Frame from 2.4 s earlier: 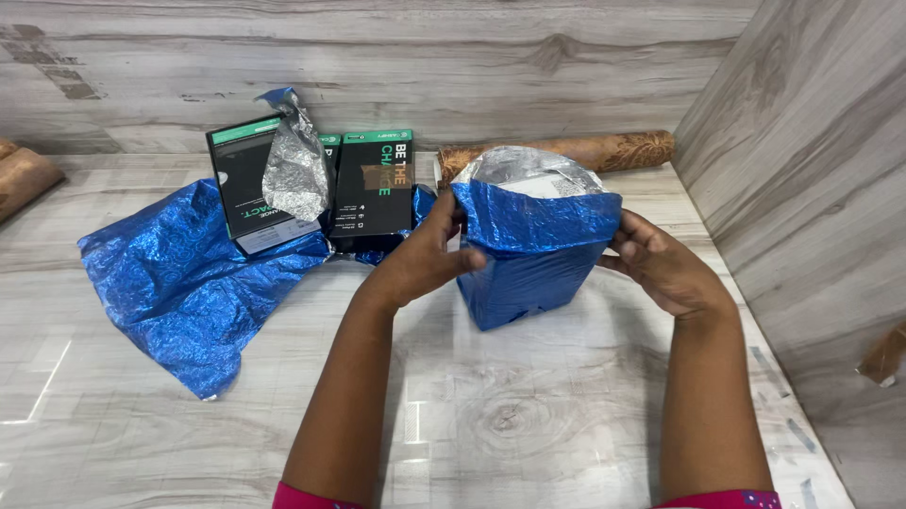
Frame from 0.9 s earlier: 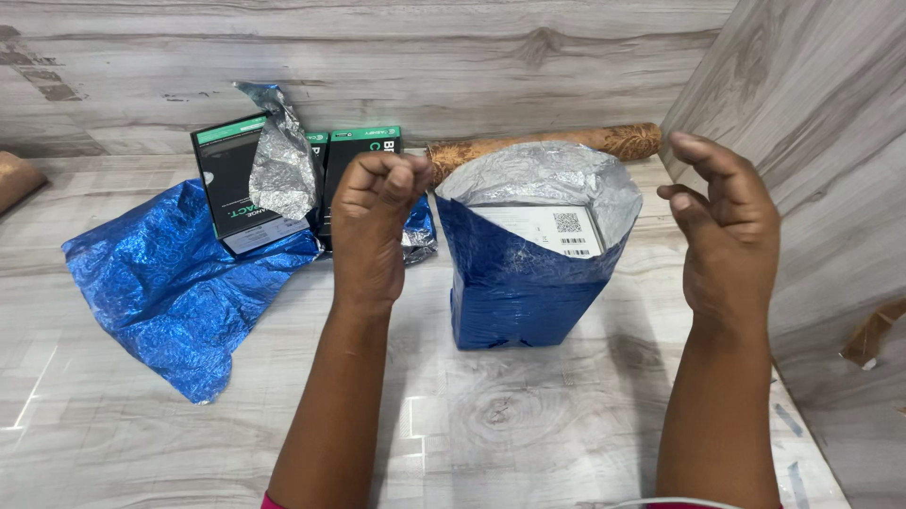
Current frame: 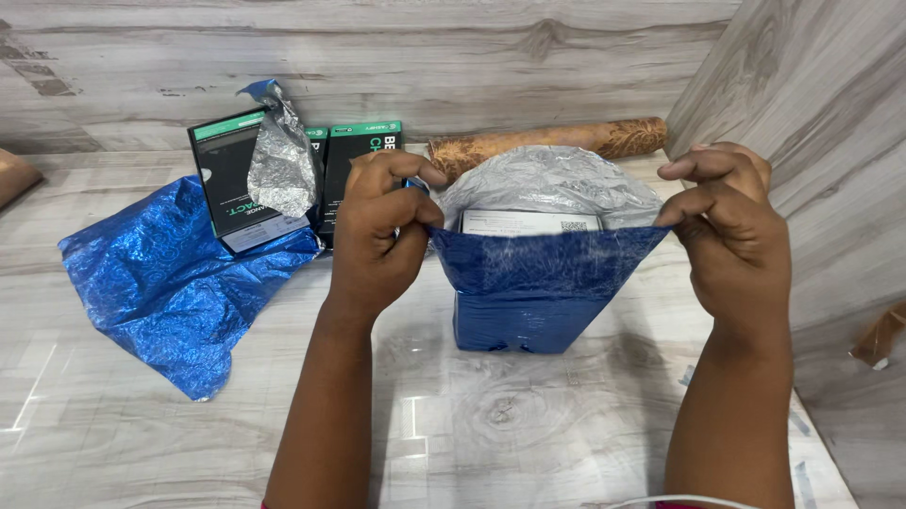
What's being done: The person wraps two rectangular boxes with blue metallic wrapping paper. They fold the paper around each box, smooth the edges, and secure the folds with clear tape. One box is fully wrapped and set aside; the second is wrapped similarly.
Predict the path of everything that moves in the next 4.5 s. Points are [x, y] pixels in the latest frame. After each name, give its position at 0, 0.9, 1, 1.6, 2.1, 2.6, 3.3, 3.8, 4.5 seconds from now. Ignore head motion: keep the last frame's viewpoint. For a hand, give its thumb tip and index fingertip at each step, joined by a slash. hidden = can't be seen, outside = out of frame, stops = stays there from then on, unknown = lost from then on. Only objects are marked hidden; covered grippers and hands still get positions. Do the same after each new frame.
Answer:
left hand: [416, 221]/[434, 225] [475, 273]/[435, 124] [471, 272]/[436, 128] [425, 202]/[478, 169] [433, 216]/[448, 135] [428, 299]/[440, 265] [456, 351]/[477, 258] [487, 261]/[481, 251] [455, 261]/[444, 235]
right hand: [653, 215]/[655, 225] [757, 182]/[643, 148] [693, 180]/[619, 169] [656, 211]/[616, 155] [677, 254]/[656, 182] [663, 269]/[645, 254] [642, 297]/[609, 254] [624, 273]/[602, 255] [645, 272]/[620, 241]

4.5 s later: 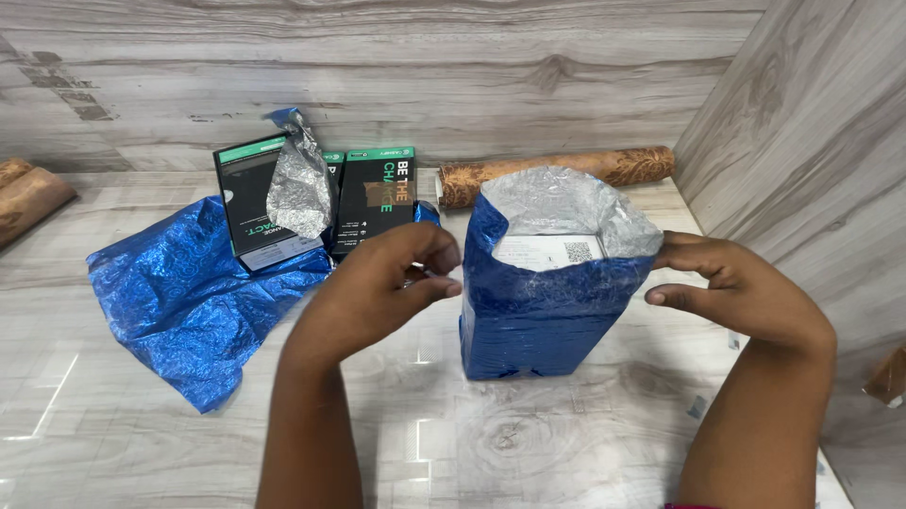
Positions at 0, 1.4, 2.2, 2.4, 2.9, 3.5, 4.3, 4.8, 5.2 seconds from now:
box in blue metallic wrapping paper: [546, 287] [541, 292] [541, 293] [541, 294] [542, 295] [542, 298] [539, 301] stops
left hand: [462, 289]/[453, 264] [451, 418]/[492, 298] [485, 398]/[506, 301] [502, 384]/[506, 309] [541, 322]/[507, 312] [529, 282]/[521, 271] [532, 269]/[505, 275] [531, 253]/[484, 162] [529, 267]/[478, 183]
right hand: [650, 302]/[626, 272] [646, 344]/[609, 291] [609, 356]/[566, 295] [593, 360]/[566, 292] [582, 306]/[585, 301] [579, 292]/[578, 289] [551, 272]/[566, 274] [548, 266]/[565, 270] [548, 269]/[567, 265]

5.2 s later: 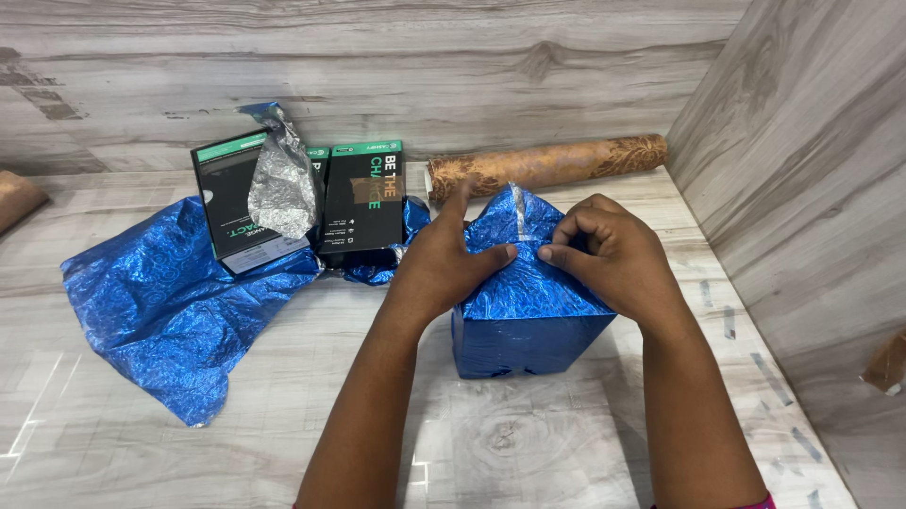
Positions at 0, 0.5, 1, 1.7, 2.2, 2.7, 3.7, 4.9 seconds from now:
box in blue metallic wrapping paper: [528, 294] [527, 295] [526, 295] [526, 300] [526, 300] [522, 302] [528, 307] [539, 312]
left hand: [521, 255]/[467, 169] [519, 251]/[490, 193] [515, 253]/[486, 206] [515, 252]/[487, 207] [530, 269]/[475, 189] [513, 259]/[484, 205] [514, 266]/[509, 171] [507, 337]/[516, 198]
right hand: [541, 256]/[560, 252] [540, 247]/[562, 250] [532, 249]/[554, 247] [517, 386]/[515, 276] [537, 391]/[521, 275] [535, 310]/[546, 245] [549, 266]/[521, 214] [597, 275]/[549, 256]

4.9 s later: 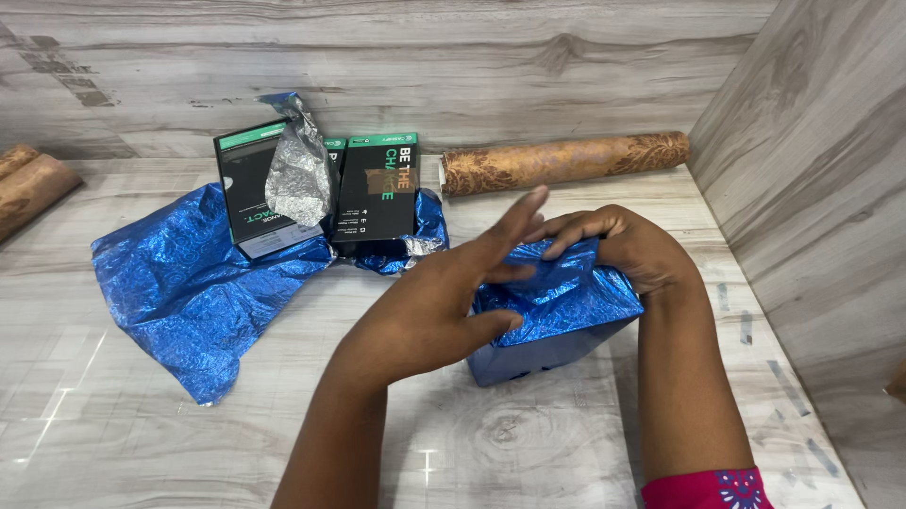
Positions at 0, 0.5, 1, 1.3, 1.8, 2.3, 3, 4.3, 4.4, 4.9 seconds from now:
box in blue metallic wrapping paper: [549, 308] [545, 309] [543, 304] [542, 303] [535, 305] [532, 304] [531, 306] [531, 316] stops
left hand: [517, 332]/[528, 193] [534, 370]/[533, 245] [520, 352]/[546, 255] [527, 347]/[555, 270] [527, 322]/[555, 285] [476, 254]/[477, 217] [480, 258]/[482, 228] [477, 288]/[494, 255] [482, 283]/[496, 255] [496, 284]/[489, 273]
right hand: [610, 273]/[561, 252] [594, 277]/[551, 257] [591, 272]/[550, 253] [621, 260]/[598, 251] [510, 353]/[520, 226] [511, 384]/[519, 222] [523, 267]/[504, 239] [521, 248]/[509, 244] [519, 250]/[510, 246] [498, 294]/[504, 247]

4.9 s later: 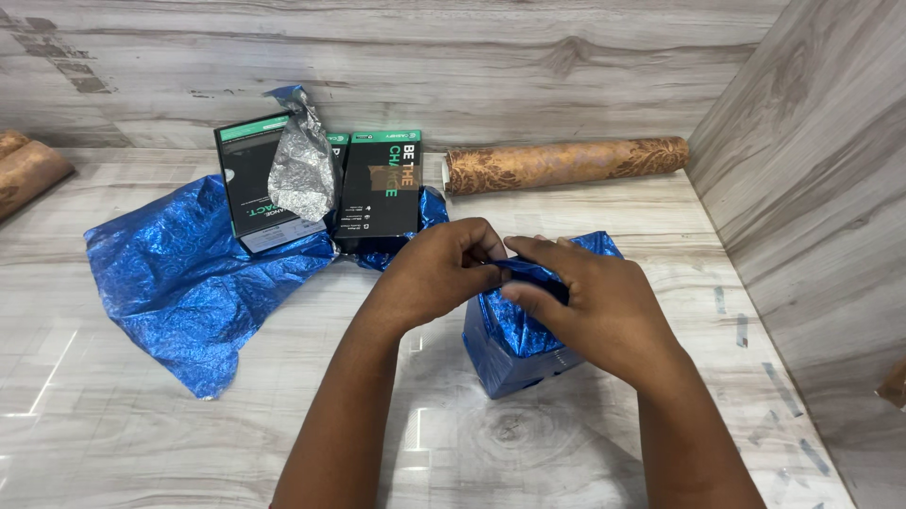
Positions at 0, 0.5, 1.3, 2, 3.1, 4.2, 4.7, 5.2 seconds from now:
left hand: [505, 279]/[498, 268] [506, 280]/[486, 270] [493, 284]/[501, 268] [496, 278]/[497, 264] [490, 318]/[501, 265] [515, 340]/[541, 193] [507, 334]/[538, 185] [499, 325]/[526, 195]
right hand: [508, 288]/[515, 242] [521, 282]/[504, 254] [534, 274]/[514, 254] [556, 293]/[508, 258] [562, 313]/[511, 290] [529, 274]/[512, 256] [540, 284]/[504, 255] [526, 397]/[496, 258]

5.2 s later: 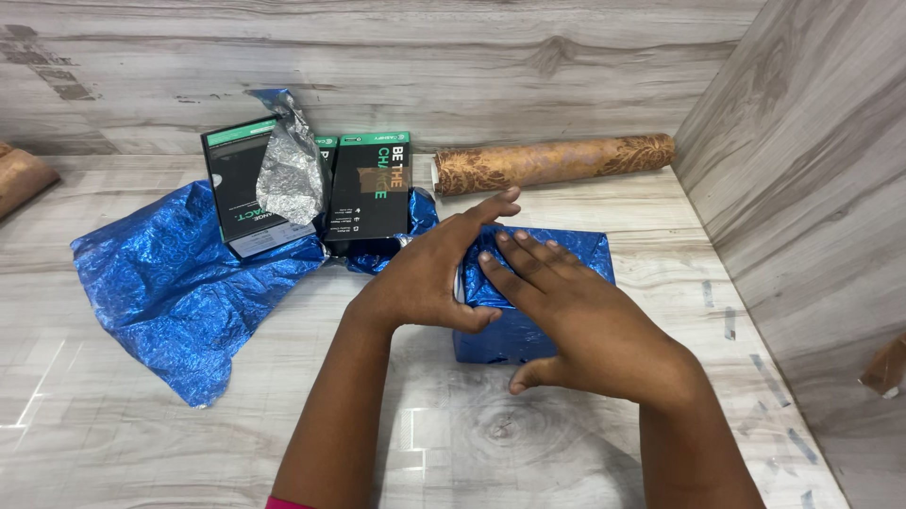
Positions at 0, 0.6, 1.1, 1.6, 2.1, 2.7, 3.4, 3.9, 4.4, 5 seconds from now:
small piece of clear tape: [731, 324] [731, 324] [731, 324] [731, 324] [731, 317] [725, 318] [709, 322] [551, 319] [531, 316] [522, 313]
left hand: [489, 323]/[512, 193] [500, 324]/[528, 259] [500, 327]/[539, 295] [495, 308]/[534, 277] [495, 307]/[534, 273] [499, 311]/[535, 276] [498, 311]/[535, 277] [503, 318]/[540, 285] [501, 323]/[545, 280] [505, 319]/[532, 294]
right hand: [516, 394]/[484, 257] [563, 435]/[518, 311] [680, 373]/[681, 284] [774, 321]/[784, 287] [741, 312]/[727, 294] [745, 310]/[747, 305] [720, 309]/[725, 299] [570, 326]/[564, 307] [547, 306]/[544, 281] [540, 331]/[533, 301]

